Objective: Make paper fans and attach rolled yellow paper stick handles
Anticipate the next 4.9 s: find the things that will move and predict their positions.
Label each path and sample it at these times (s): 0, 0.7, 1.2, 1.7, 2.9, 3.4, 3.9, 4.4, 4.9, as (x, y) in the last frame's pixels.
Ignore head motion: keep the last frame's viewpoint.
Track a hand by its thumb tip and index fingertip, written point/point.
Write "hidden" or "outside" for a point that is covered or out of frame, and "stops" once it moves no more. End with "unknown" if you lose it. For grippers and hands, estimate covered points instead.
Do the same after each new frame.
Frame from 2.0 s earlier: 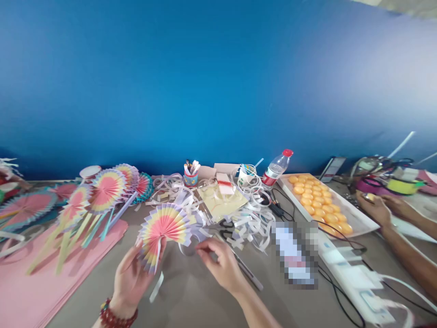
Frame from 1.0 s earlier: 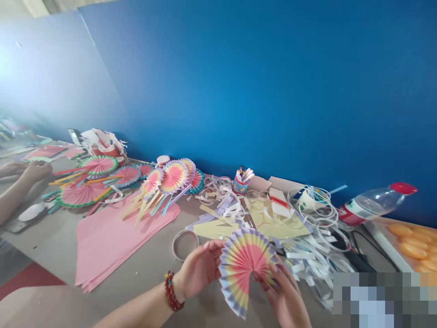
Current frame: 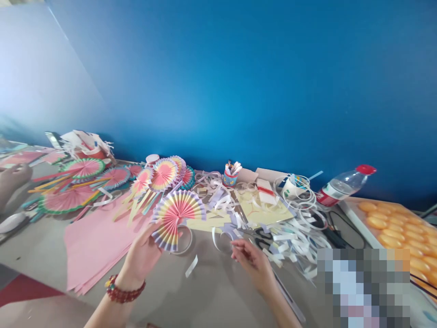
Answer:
pleated pink, yellow and purple paper fan without handle: (178, 215) (156, 232) (180, 217) stops
left hand: (164, 221)/(169, 210) (146, 240)/(148, 230) (166, 220)/(163, 212) (170, 234)/(166, 220) (169, 248)/(178, 244) stops
right hand: (236, 248)/(233, 246) (233, 255)/(231, 254) (232, 259)/(228, 257) (241, 254)/(236, 254) (298, 216)/(296, 214) (291, 216)/(293, 216) (288, 214)/(292, 216) (289, 215)/(292, 215) (292, 214)/(290, 213)

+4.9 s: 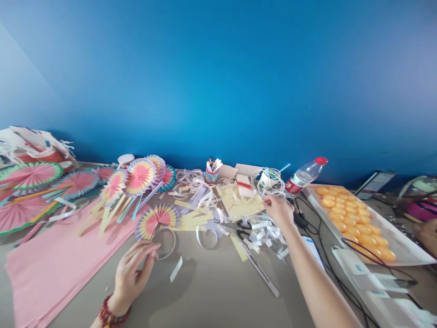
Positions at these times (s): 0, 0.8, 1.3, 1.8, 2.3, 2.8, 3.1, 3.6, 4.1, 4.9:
yellow paper sheet: (242, 200) (244, 201) (245, 202) (247, 200) (250, 197) (256, 190) (276, 167) (297, 221) (320, 254) (260, 265)
left hand: (151, 253)/(160, 248) (151, 253)/(160, 248) (151, 254)/(161, 248) (149, 254)/(159, 248) (149, 254)/(158, 248) (150, 254)/(158, 248) (150, 253)/(158, 248) (171, 286)/(190, 274) (191, 251)/(209, 244) (183, 202)/(189, 199)
right hand: (266, 203)/(265, 203) (264, 199)/(267, 203) (266, 193)/(266, 195) (268, 189)/(269, 191) (270, 188)/(270, 190) (278, 174)/(279, 177) (311, 173)/(315, 171) (362, 231)/(374, 233) (392, 276)/(396, 269) (304, 262)/(302, 262)

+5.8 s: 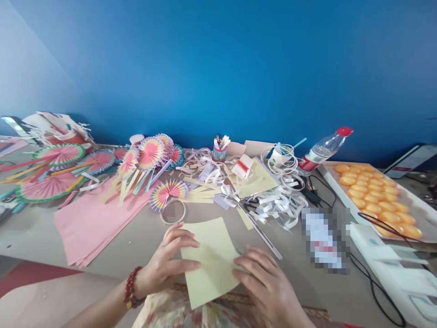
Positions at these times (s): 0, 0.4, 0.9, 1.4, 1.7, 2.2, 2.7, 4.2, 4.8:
yellow paper sheet: (210, 260) (212, 257) (211, 248) (212, 242) (212, 240) stops
left hand: (188, 262)/(200, 266) (181, 271)/(192, 269) (188, 250)/(187, 252) (207, 286)/(213, 252) (206, 280)/(209, 246) (203, 272)/(205, 240) (203, 269)/(204, 239) stops
right hand: (246, 273)/(235, 277) (241, 284)/(229, 287) (237, 250)/(233, 253) (230, 231)/(229, 237) (228, 228)/(229, 234) (228, 227)/(230, 234) (227, 227)/(229, 234) (235, 231)/(235, 223) (235, 232)/(236, 223)

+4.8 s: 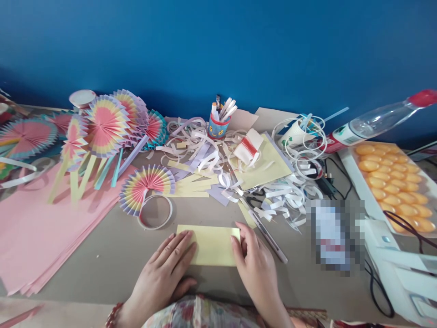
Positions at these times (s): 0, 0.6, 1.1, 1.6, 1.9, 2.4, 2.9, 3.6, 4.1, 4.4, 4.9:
left hand: (196, 280)/(196, 246) (200, 292)/(198, 248) (196, 298)/(207, 254) (191, 296)/(210, 262) (191, 305)/(211, 263) (193, 310)/(209, 263) (187, 316)/(200, 263) (181, 315)/(196, 262) (167, 316)/(181, 263) (166, 289)/(178, 256) (189, 261)/(194, 234)
right hand: (237, 238)/(237, 226) (239, 238)/(234, 238) (239, 239)/(233, 238) (237, 245)/(230, 240) (220, 278)/(209, 268) (239, 286)/(229, 268) (227, 276)/(215, 264) (226, 280)/(217, 265) (247, 284)/(237, 266) (251, 277)/(239, 264) (234, 250)/(229, 232)

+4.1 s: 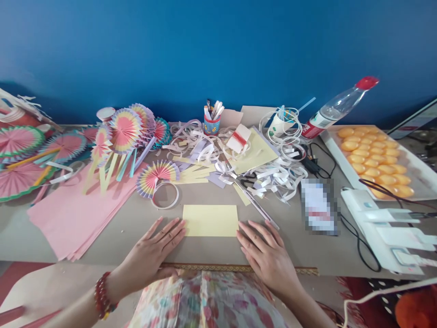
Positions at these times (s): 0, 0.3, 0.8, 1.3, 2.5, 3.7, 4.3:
yellow paper sheet: (210, 220) (211, 222) (211, 222) (213, 222) (205, 213) stops
silver utility knife: (267, 216) (267, 216) (267, 216) (267, 216) (252, 212) (246, 224) (246, 229)
left hand: (180, 273)/(189, 231) (178, 251)/(185, 225) (195, 231)/(197, 210) (194, 229)/(197, 213) (186, 206)/(192, 202) (209, 260)/(225, 223) (213, 270)/(229, 227)
right hand: (244, 245)/(234, 232) (246, 237)/(236, 228) (231, 220)/(226, 207) (233, 218)/(226, 205) (267, 218)/(257, 212) (261, 229)/(250, 223) (263, 234)/(249, 227)

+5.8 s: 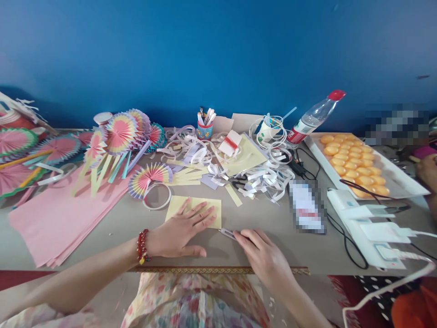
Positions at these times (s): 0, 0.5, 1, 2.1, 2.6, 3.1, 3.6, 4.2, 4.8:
silver utility knife: (230, 235) (229, 234) (226, 236) (214, 233) (210, 234) (217, 236) (216, 235) (213, 239) (205, 240)
left hand: (207, 256)/(219, 218) (198, 224)/(213, 210) (198, 225)/(213, 210) (198, 225)/(213, 210) (197, 225)/(212, 209) (201, 221)/(213, 205) (189, 235)/(205, 215) (190, 230)/(205, 216) (189, 230)/(205, 216)
right hand: (249, 243)/(233, 233) (247, 243)/(232, 233) (243, 244)/(230, 234) (229, 244)/(217, 233) (223, 241)/(212, 233) (233, 241)/(221, 236) (233, 241)/(220, 235) (228, 244)/(217, 238) (220, 246)/(210, 241)

